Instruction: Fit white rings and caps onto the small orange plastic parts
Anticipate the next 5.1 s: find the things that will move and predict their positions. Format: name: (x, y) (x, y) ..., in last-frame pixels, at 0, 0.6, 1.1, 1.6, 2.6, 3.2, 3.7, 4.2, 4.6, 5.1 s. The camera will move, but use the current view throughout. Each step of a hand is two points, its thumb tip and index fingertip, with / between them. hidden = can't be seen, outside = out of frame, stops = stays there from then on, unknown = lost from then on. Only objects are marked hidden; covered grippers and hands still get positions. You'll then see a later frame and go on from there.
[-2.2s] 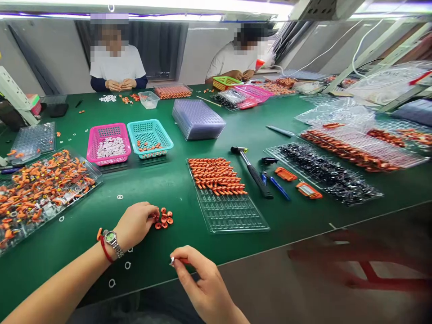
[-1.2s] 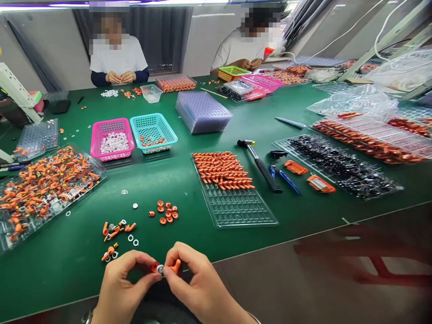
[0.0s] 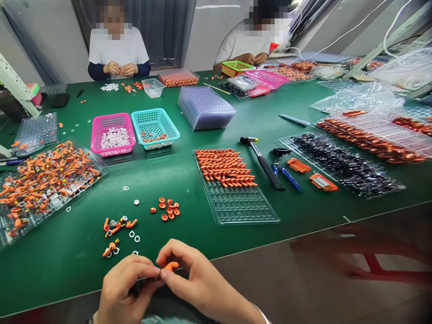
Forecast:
orange plastic earbud housing: (171, 266) (175, 273) (170, 271) (168, 275) (160, 289) (162, 281) (161, 272) (156, 283) (155, 284) (150, 288)
round orange cap: (158, 275) (158, 283) (155, 277) (159, 288) hidden hidden (154, 279) hidden hidden hidden
left hand: (158, 276)/(161, 278) (165, 284)/(162, 287) (164, 286)/(156, 278) (172, 294)/(164, 286) (160, 296)/(161, 296) (158, 286)/(160, 274) (154, 277)/(156, 282) (146, 278)/(154, 285) (154, 275)/(149, 277) (152, 272)/(147, 280)
right hand: (164, 275)/(162, 272) (155, 280)/(166, 285) (156, 278)/(155, 278) (160, 288)/(160, 288) (167, 296)/(162, 283) (164, 285)/(164, 272) (162, 275)/(161, 260) (155, 288)/(150, 276) (152, 285)/(152, 271) (150, 288)/(147, 296)

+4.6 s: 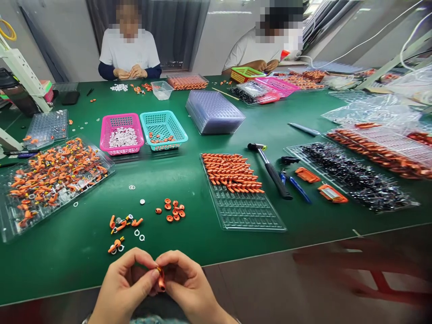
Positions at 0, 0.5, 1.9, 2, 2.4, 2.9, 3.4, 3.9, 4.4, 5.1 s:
orange plastic earbud housing: (161, 281) (157, 284) (166, 276) (166, 278) (165, 286) (166, 290) (165, 292) (167, 282) (167, 276) (162, 269)
round orange cap: hidden hidden (156, 271) (157, 273) (157, 279) (157, 282) (156, 283) (158, 279) (157, 276) (148, 271)
left hand: (161, 272)/(155, 274) (159, 269)/(153, 276) (160, 277)/(153, 284) (161, 279)/(154, 286) (161, 283)/(159, 288) (162, 284)/(158, 278) (167, 286)/(158, 279) (161, 286)/(162, 276) (159, 285)/(164, 275) (148, 271)/(156, 269)
right hand: (158, 282)/(159, 268) (156, 284)/(154, 292) (161, 278)/(157, 270) (160, 281)/(158, 273) (159, 289)/(159, 281) (159, 290)/(157, 288) (158, 288)/(153, 289) (160, 282)/(156, 280) (161, 275)/(164, 272) (164, 276)/(155, 269)

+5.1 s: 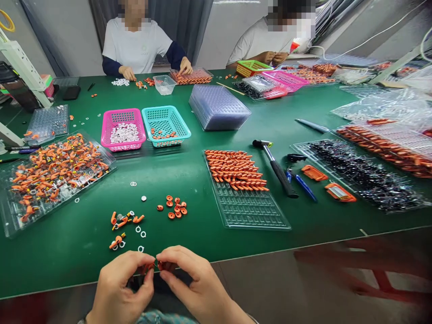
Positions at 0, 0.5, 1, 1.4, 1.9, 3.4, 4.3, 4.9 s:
orange plastic earbud housing: (163, 265) (160, 266) (158, 272) (156, 278) (157, 274) hidden hidden (226, 178)
round orange cap: (149, 267) (157, 266) (162, 270) (162, 271) (161, 272) hidden hidden hidden
left hand: (148, 268)/(157, 265) (151, 270)/(159, 268) (161, 272)/(155, 285) (161, 272)/(153, 298) (160, 274)/(153, 301) unknown
right hand: (165, 273)/(155, 265) (162, 272)/(158, 266) (166, 276)/(165, 271) (166, 272)/(164, 271) (164, 276)/(158, 275) unknown

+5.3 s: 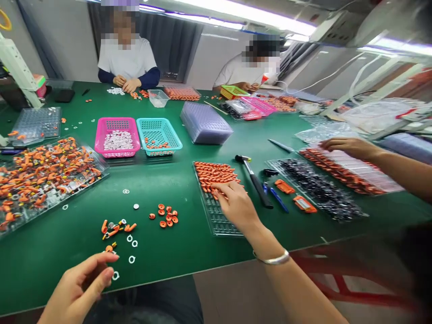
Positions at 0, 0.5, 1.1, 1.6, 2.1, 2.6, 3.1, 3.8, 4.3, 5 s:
orange plastic earbud housing: (130, 229) (122, 228) (144, 260) (148, 265) (158, 279) (143, 301) (147, 304) (152, 318) outside hidden
left hand: (109, 270)/(114, 262) (112, 237)/(121, 231) (135, 260)/(139, 254) (132, 267)/(135, 261) (138, 277)/(141, 280) (149, 316)/(137, 318) (129, 302)/(144, 318) (161, 320)/outside outside (154, 318)/outside
right hand: (214, 192)/(206, 189) (128, 232)/(123, 238) (147, 259)/(146, 255) (145, 266)/(141, 265) (150, 274)/(145, 283) (150, 313)/(140, 311) (155, 312)/(149, 313) (163, 323)/(154, 322) outside outside

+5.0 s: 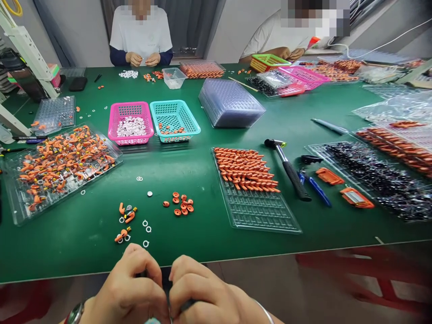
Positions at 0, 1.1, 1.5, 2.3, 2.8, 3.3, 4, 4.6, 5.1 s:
orange plastic earbud housing: hidden hidden hidden (206, 250) (200, 244) (181, 252) (180, 256) (181, 261) (182, 253)
small white disc: (150, 193) (150, 193) (150, 193) (148, 192) (154, 214) (164, 249) (166, 253) (167, 257) (170, 250)
left hand: (167, 299)/outside (164, 297)/outside (165, 303)/outside (147, 191)/(150, 193) (151, 205)/(154, 207) (161, 254)/(162, 246) (159, 259)/(170, 254) (159, 262)/(154, 259) (165, 252)/(155, 249)
right hand: outside outside outside (198, 246)/(198, 252) (186, 240)/(190, 246) (168, 248)/(172, 254) (168, 253)/(171, 259) (165, 259)/(177, 258) (173, 251)/(174, 258)

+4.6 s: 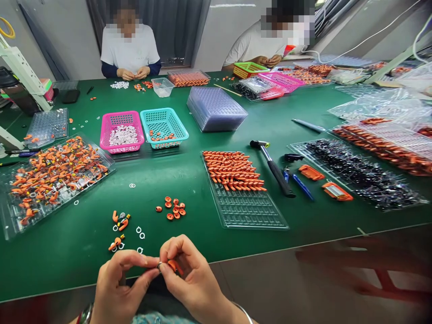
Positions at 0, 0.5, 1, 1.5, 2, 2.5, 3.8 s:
orange plastic earbud housing: (173, 266) (174, 259) (190, 237) (182, 245) (178, 251) (174, 256) (175, 268)
round orange cap: (159, 209) (159, 209) (159, 207) (164, 240) (158, 250) (157, 255) (162, 274)
small white disc: (159, 264) (164, 256) (182, 236) (171, 242) (164, 247) (161, 251) hidden
left hand: (151, 269)/(145, 266) (158, 258)/(147, 256) (157, 207)/(165, 211) (164, 238)/(169, 238) (159, 247)/(161, 245) (160, 249)/(161, 250) (159, 271)/(167, 269)
right hand: (157, 266)/(168, 264) (165, 257)/(166, 264) (184, 234)/(182, 238) (172, 241)/(172, 248) (167, 246)/(168, 255) (164, 252)/(164, 262) (166, 273)/(166, 276)

